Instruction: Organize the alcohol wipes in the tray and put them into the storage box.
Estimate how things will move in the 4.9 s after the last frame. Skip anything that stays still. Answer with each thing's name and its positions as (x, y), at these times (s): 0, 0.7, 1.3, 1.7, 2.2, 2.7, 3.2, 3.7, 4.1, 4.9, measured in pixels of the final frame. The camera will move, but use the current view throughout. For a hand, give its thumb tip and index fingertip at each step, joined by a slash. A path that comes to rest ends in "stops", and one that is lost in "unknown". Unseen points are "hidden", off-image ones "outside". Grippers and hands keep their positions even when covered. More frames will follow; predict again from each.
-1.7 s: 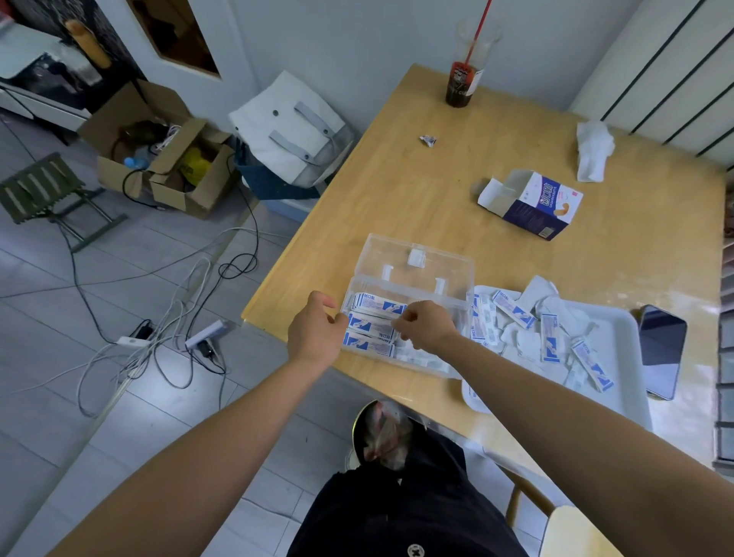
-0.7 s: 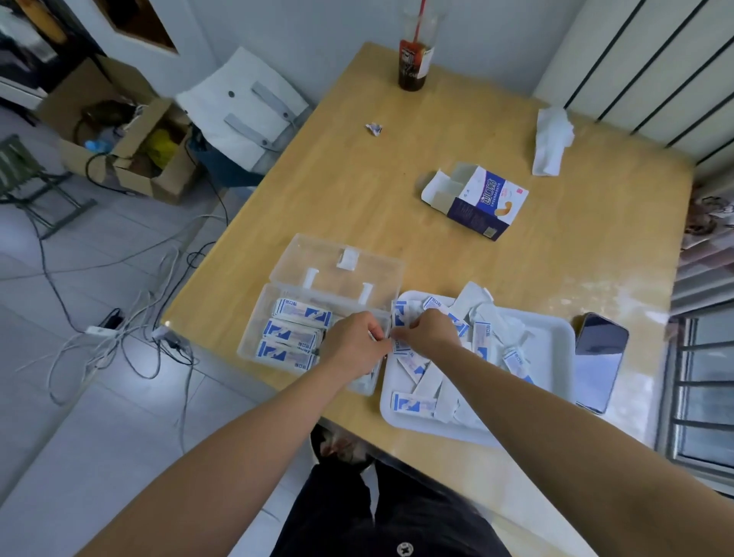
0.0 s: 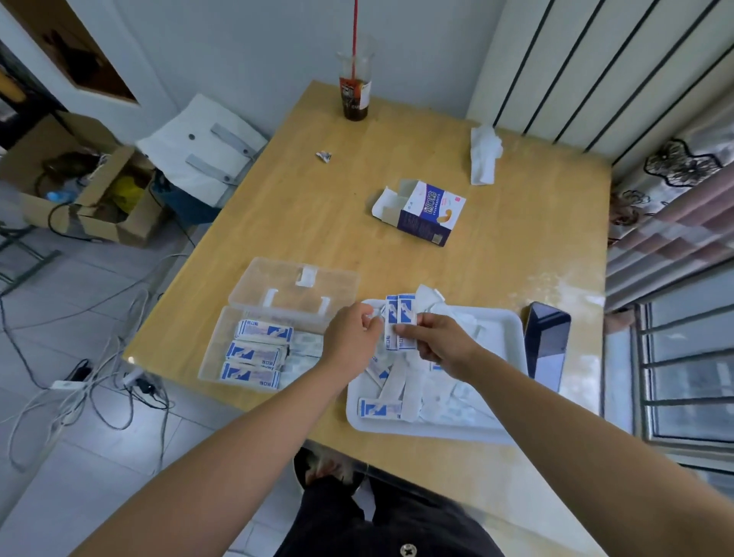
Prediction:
stack of blue and white wipe packets: (399, 322) (332, 314) (322, 338) (321, 332) (324, 331) (326, 340) (307, 329) (304, 314) (285, 318) (258, 325)
blue and white wipe packet: hidden hidden hidden hidden (395, 317) (348, 336) (356, 311) (317, 333) hidden hidden
left hand: (379, 314)/(380, 313) (329, 323)/(341, 320) (322, 344)/(335, 338) (322, 339)/(335, 335) (324, 337)/(337, 335) (339, 360)/(326, 350) (307, 329)/(321, 333) (306, 319)/(317, 312) (276, 308)/(288, 291) (223, 322)/(241, 315)
right hand: (396, 330)/(413, 333) (385, 346)/(393, 350) (354, 336)/(379, 333) (374, 332)/(395, 333) (388, 325)/(403, 311) (351, 341)/(366, 347) (361, 320)/(365, 320) (315, 323)/(325, 321) (294, 333)/(301, 337) (276, 326)/(271, 332)

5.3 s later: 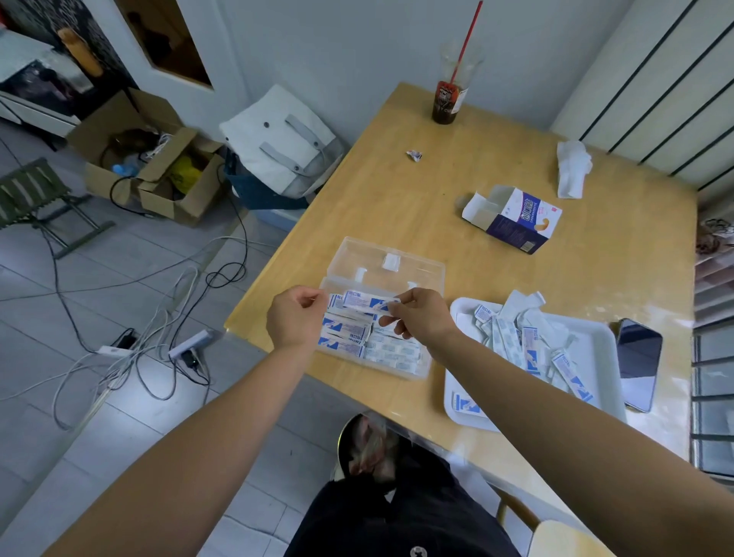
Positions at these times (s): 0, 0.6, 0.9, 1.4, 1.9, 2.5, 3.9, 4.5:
stack of blue and white wipe packets: (368, 303) (341, 332) stops
stack of pale patterned wipe packets: hidden hidden hidden hidden hidden (527, 335) (511, 364) (512, 385)
blue and white wipe packet: (572, 377) (572, 377) (572, 377) (572, 377) hidden hidden (592, 366) (599, 357)
left hand: (323, 295)/(326, 295) (312, 334)/(308, 327) (311, 338)/(305, 331) (383, 316)/(381, 313) (483, 341)/(481, 333) (500, 320)/(510, 326) (510, 348)/(525, 347) (511, 365)/(528, 366)
right hand: (394, 306)/(395, 305) (361, 332)/(366, 334) (361, 339)/(368, 333) (429, 296)/(423, 305) (502, 341)/(520, 341) (521, 338)/(515, 336) (582, 366)/(589, 369) (552, 374)/(586, 388)

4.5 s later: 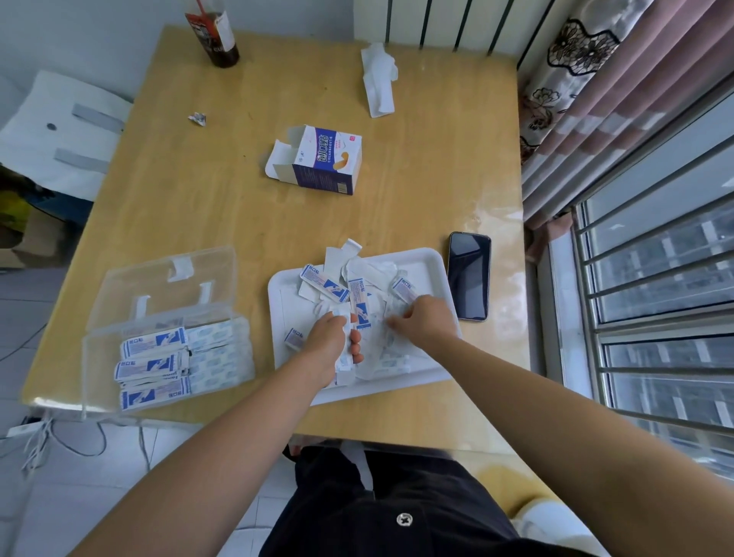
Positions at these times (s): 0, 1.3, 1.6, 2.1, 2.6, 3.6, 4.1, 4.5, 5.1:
stack of pale patterned wipe packets: (344, 348) (354, 346) (359, 346) (362, 334) (358, 322) (389, 332) (355, 311) (277, 320) (197, 344)
pale patterned wipe packet: hidden hidden (407, 312) (374, 327) hidden hidden hidden hidden hidden
left hand: (341, 327)/(356, 323) (347, 338)/(362, 326) (355, 334)/(368, 324) (372, 305)/(369, 299) (354, 311)/(369, 302) (374, 332)/(373, 331) (332, 309)/(344, 304) (249, 317)/(259, 319) (173, 341)/(184, 334)
right hand: (389, 319)/(414, 324) (421, 343)/(424, 341) (420, 323)/(421, 319) (384, 346)/(378, 326) (365, 330)/(370, 320) (410, 334)/(404, 333) (379, 308)/(371, 316) (298, 314)/(299, 315) (208, 339)/(207, 333)

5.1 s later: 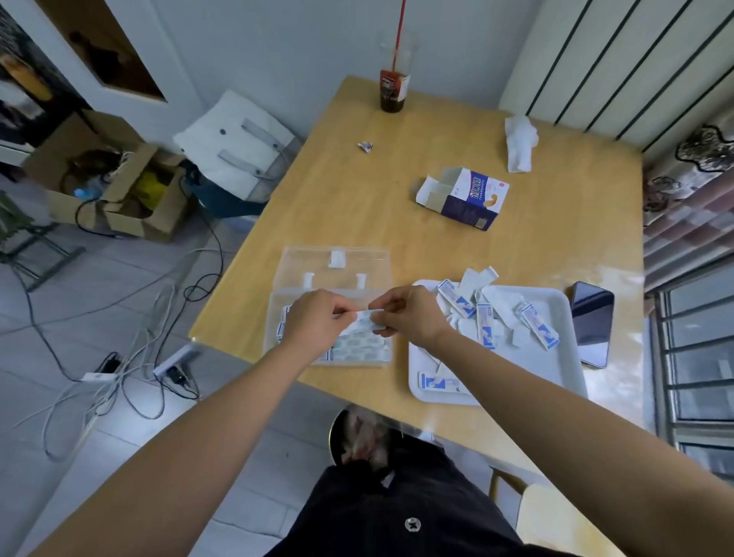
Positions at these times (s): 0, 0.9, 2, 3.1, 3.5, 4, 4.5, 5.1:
stack of pale patterned wipe packets: (365, 319) (371, 334) (353, 338) stops
stack of blue and white wipe packets: (456, 299) (456, 299) (453, 301) (462, 301) (452, 297) (432, 298) (423, 293) (434, 333)
blue and white wipe packet: (485, 326) (485, 326) (491, 316) (468, 303) hidden hidden hidden hidden
pale patterned wipe packet: hidden hidden hidden hidden hidden hidden (474, 306) (498, 335)
left hand: (352, 311)/(356, 308) (364, 321)/(363, 322) (443, 290)/(437, 277) (454, 291)/(454, 294) (459, 282)/(469, 284) (426, 284)/(447, 286) (417, 281)/(435, 280) (431, 316)/(446, 317)
right hand: (375, 317)/(375, 312) (397, 318)/(395, 315) (490, 324)/(506, 322) (476, 309)/(480, 311) (459, 308)/(465, 294) (446, 343)/(445, 320) (474, 320)/(490, 331) (514, 322)/(511, 321)

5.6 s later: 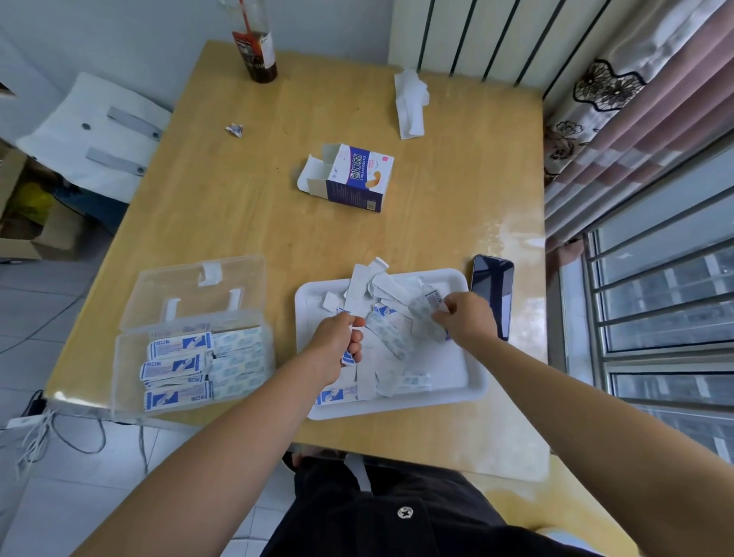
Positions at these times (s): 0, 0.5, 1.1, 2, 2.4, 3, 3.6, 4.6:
blue and white wipe packet: (437, 312) (365, 330) hidden hidden hidden hidden hidden hidden
stack of blue and white wipe packets: (347, 347) (363, 338) (301, 357) (322, 357) (303, 353) (324, 338) (359, 374) (316, 336)
blue and white wipe packet: (337, 395) (337, 395) (337, 395) (330, 376) hidden hidden hidden hidden
blue and white wipe packet: (327, 357) (327, 357) (327, 357) (327, 357) (341, 378) (340, 348) hidden hidden
left hand: (347, 324)/(362, 327) (373, 301)/(389, 314) (305, 353)/(321, 350) (328, 335)/(333, 340) (308, 350)/(320, 353) (324, 319)/(348, 328) (346, 374)/(349, 361) (297, 338)/(301, 345)
right hand: (440, 315)/(449, 319) (373, 316)/(368, 315) (372, 343)/(364, 343) (326, 372)/(335, 358) (356, 378)/(362, 365) (331, 355)/(348, 343) (381, 373)/(380, 366) (329, 332)/(325, 347)

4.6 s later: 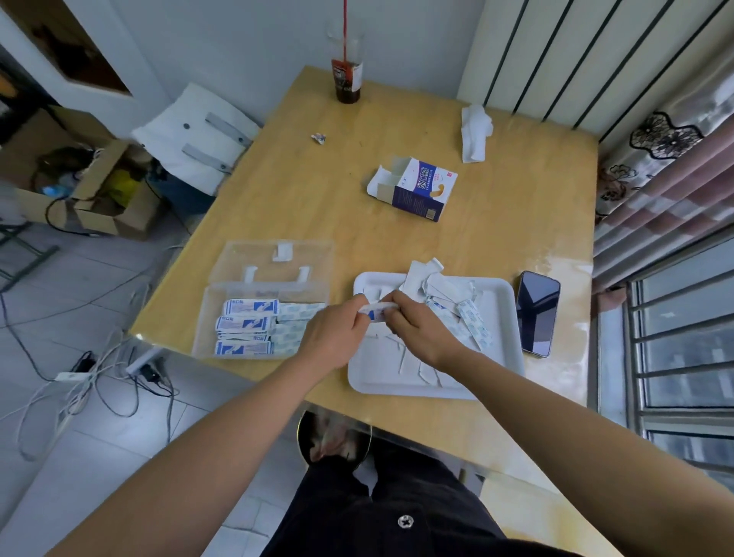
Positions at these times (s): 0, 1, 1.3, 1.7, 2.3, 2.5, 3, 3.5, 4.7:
stack of blue and white wipe packets: (376, 310) (232, 333) (233, 333) (245, 334) stops
bunch of pale patterned wipe packets: hidden (438, 320) (438, 320) (438, 320) (438, 320) (436, 314) (439, 312) (419, 315) (400, 317)
pale patterned wipe packet: (474, 324) (474, 324) (474, 324) (474, 324) hidden hidden hidden (465, 308) hidden
left hand: (359, 310)/(360, 317) (199, 327)/(197, 320) (198, 327)/(197, 320) (201, 303)/(199, 297) (393, 328)/(400, 328) (390, 328)/(393, 328) (427, 302)/(430, 308) (410, 305)/(419, 303) (397, 311)/(408, 309)
right hand: (388, 309)/(383, 320) (255, 339)/(250, 332) (256, 339)/(252, 343) (261, 305)/(252, 312) (456, 318)/(452, 311) (440, 324)/(450, 322) (434, 314)/(448, 319) (472, 306)/(480, 311) (437, 326)/(439, 322)

